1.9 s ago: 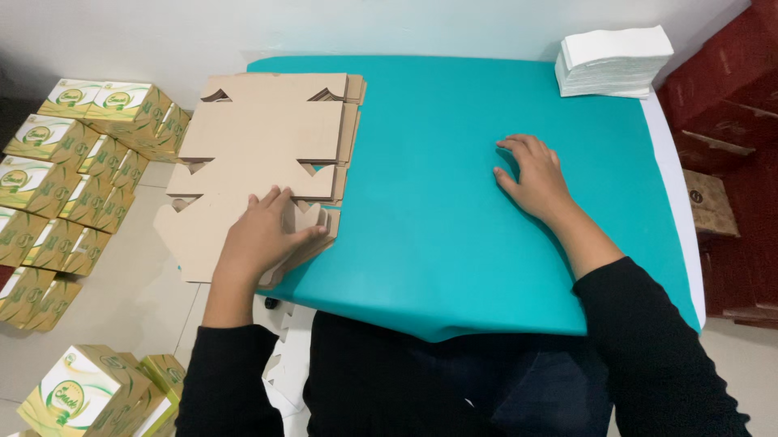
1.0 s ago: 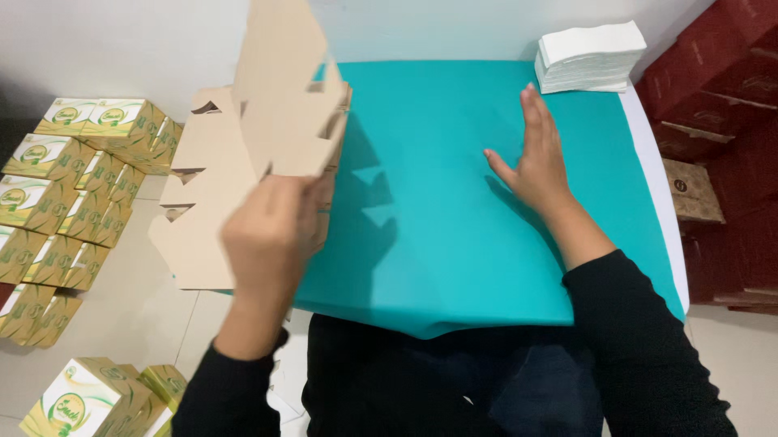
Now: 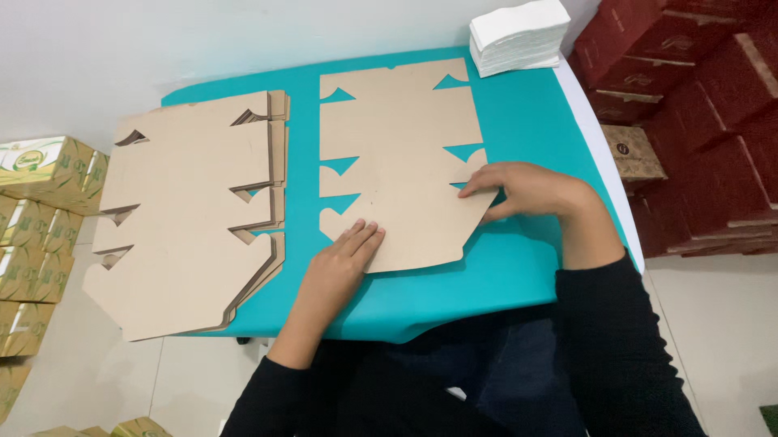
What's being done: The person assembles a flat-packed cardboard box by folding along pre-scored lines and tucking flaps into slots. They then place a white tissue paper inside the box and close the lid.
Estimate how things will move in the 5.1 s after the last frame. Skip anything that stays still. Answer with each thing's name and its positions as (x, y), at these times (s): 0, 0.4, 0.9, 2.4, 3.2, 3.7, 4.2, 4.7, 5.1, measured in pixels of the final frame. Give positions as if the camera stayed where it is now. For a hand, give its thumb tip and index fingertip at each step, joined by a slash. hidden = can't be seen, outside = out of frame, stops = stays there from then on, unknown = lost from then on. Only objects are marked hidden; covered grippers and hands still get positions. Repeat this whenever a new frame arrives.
red and tan cardboard box blank: (401, 164) (401, 164) (401, 155) (406, 149) (405, 149) (408, 150) (404, 148) (406, 157) (411, 155)
left hand: (357, 255)/(382, 233) (349, 251)/(370, 226) (365, 194)/(347, 183) (403, 201)/(377, 162) (400, 202)/(375, 162) (384, 209)/(358, 170) (392, 226)/(342, 177) (375, 239)/(333, 185) (362, 219)/(365, 212)
right hand: (479, 221)/(460, 198) (468, 233)/(454, 215) (454, 187)/(456, 188) (427, 219)/(405, 208) (431, 225)/(420, 197) (439, 225)/(450, 190) (465, 221)/(468, 148) (465, 177)/(469, 173) (483, 158)/(479, 152)

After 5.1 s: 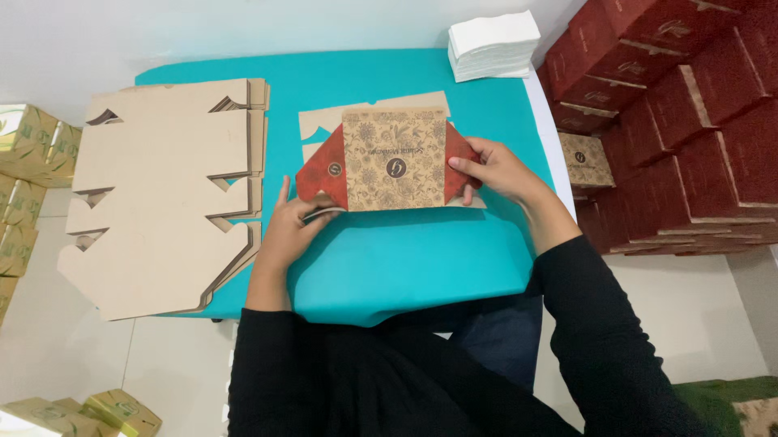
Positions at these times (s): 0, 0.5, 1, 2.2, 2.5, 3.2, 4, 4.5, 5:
left hand: (338, 216)/(341, 209) (342, 199)/(328, 184) (378, 226)/(367, 201) (391, 241)/(372, 205) (382, 237)/(359, 198) (348, 222)/(310, 167) (328, 200)/(290, 165) (333, 187)/(296, 162) (323, 165)/(298, 139)
right hand: (451, 165)/(449, 159) (444, 171)/(449, 153) (437, 183)/(461, 134) (443, 226)/(440, 207) (438, 225)/(439, 204) (472, 166)/(475, 172) (451, 167)/(454, 169) (438, 154)/(480, 109) (447, 149)/(492, 92)

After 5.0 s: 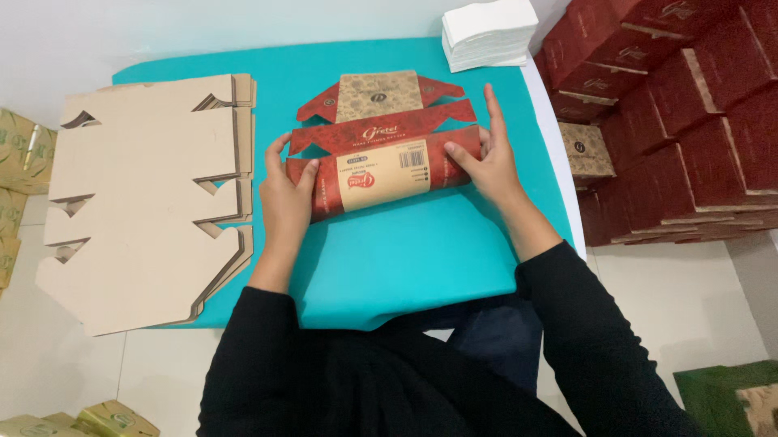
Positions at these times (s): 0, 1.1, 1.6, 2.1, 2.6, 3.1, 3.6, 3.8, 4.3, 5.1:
red and tan cardboard box blank: (382, 146) (381, 150) (383, 149) (383, 149) (382, 148) (382, 145) (376, 107) (382, 95) (373, 166) (387, 171)
left hand: (314, 163)/(286, 137) (397, 252)/(376, 215) (399, 254)/(374, 215) (395, 252)/(387, 220) (356, 136)/(324, 122) (337, 105)/(304, 78) (315, 73)/(218, 29) (297, 68)/(206, 15) (276, 173)/(250, 154) (273, 227)/(280, 186)
right hand: (444, 143)/(490, 82) (436, 172)/(438, 142) (397, 244)/(385, 220) (445, 242)/(433, 219) (447, 242)/(433, 219) (475, 219)/(468, 191) (458, 180)/(456, 156) (494, 159)/(505, 172) (436, 219)/(442, 224) (467, 196)/(461, 164)

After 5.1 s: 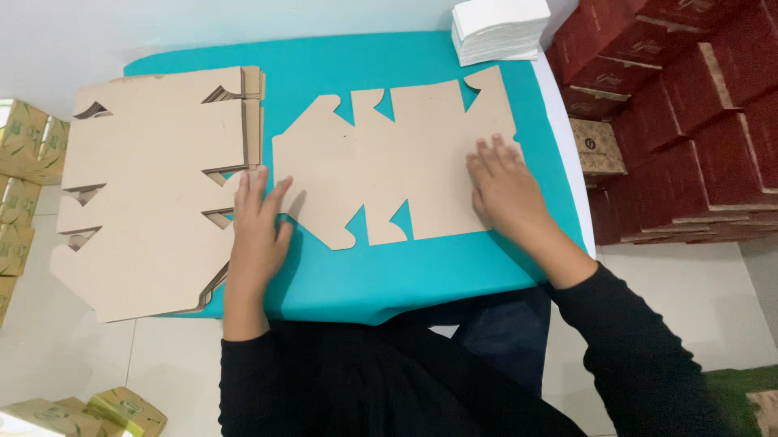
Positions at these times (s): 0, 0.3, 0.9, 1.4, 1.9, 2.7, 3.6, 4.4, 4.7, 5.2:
red and tan cardboard box blank: (395, 164) (406, 155) (410, 150) (409, 152) (408, 150) (413, 148) (413, 143) (409, 143) (410, 144) (399, 145)
left hand: (280, 219)/(288, 178) (309, 231)/(310, 194) (306, 206)/(300, 203) (303, 204)/(309, 197) (297, 203)/(310, 194) (356, 200)/(357, 186) (365, 207)/(372, 191) (373, 216)/(370, 197) (371, 212)/(368, 196) (396, 192)/(396, 173)
right hand: (475, 191)/(470, 158) (382, 199)/(358, 182) (351, 198)/(359, 197) (338, 207)/(327, 203) (365, 203)/(359, 201) (431, 181)/(406, 179) (397, 187)/(406, 184) (417, 191)/(418, 196) (440, 189)/(425, 181) (471, 177)/(456, 158)

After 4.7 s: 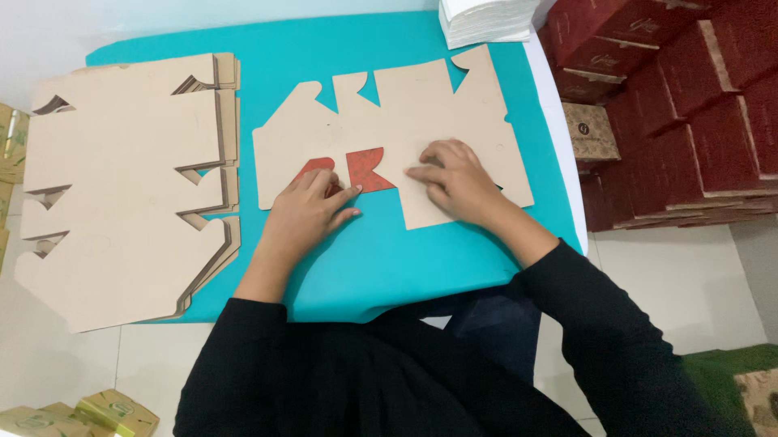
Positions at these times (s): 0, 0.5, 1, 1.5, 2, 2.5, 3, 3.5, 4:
red and tan cardboard box blank: (395, 137) (383, 137) (383, 136) (384, 131) (379, 126) (374, 125) (369, 125) stops
left hand: (355, 210)/(352, 192) (382, 188)/(381, 167) (389, 207)/(383, 165) (383, 182)/(377, 163) (392, 180)/(377, 165) (390, 175)/(388, 141) (392, 180)/(388, 159) (421, 185)/(422, 165) (446, 179)/(446, 164)
right hand: (427, 184)/(412, 176) (460, 170)/(444, 150) (479, 180)/(461, 160) (468, 186)/(460, 177) (450, 174)/(459, 172) (435, 190)/(421, 177) (447, 183)/(432, 181) (484, 180)/(461, 174) (514, 183)/(506, 172)

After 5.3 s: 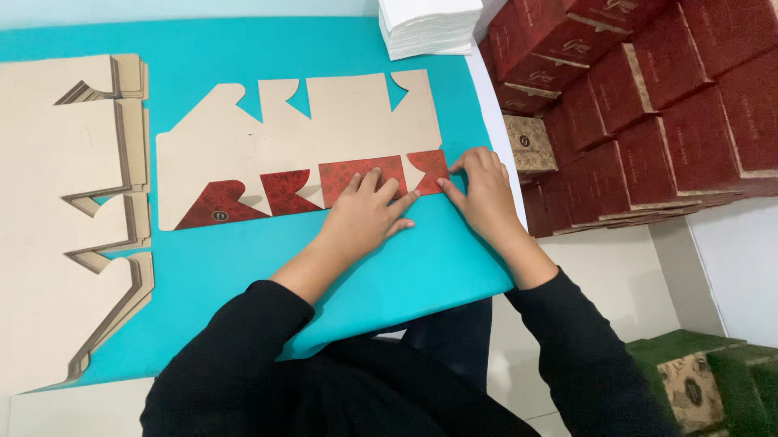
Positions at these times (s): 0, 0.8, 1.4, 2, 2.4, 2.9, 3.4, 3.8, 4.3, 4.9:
red and tan cardboard box blank: (304, 147) (311, 148) (332, 163) (327, 180) (342, 221) (370, 182) (368, 176) (368, 178) (375, 186) (379, 188)
left hand: (411, 223)/(410, 195) (415, 205)/(411, 181) (399, 258)/(371, 245) (311, 282)/(261, 231) (249, 294)/(255, 246) (242, 251)/(218, 200) (250, 253)/(233, 215) (251, 232)/(246, 229) (245, 217)/(218, 192) (243, 215)/(208, 178)
right hand: (443, 184)/(455, 176) (467, 196)/(454, 196) (460, 196)/(444, 182) (405, 287)/(384, 290) (379, 221)/(364, 195) (394, 216)/(397, 174) (374, 206)/(372, 180) (288, 236)/(283, 215) (275, 216)/(279, 203) (287, 219)/(287, 219)

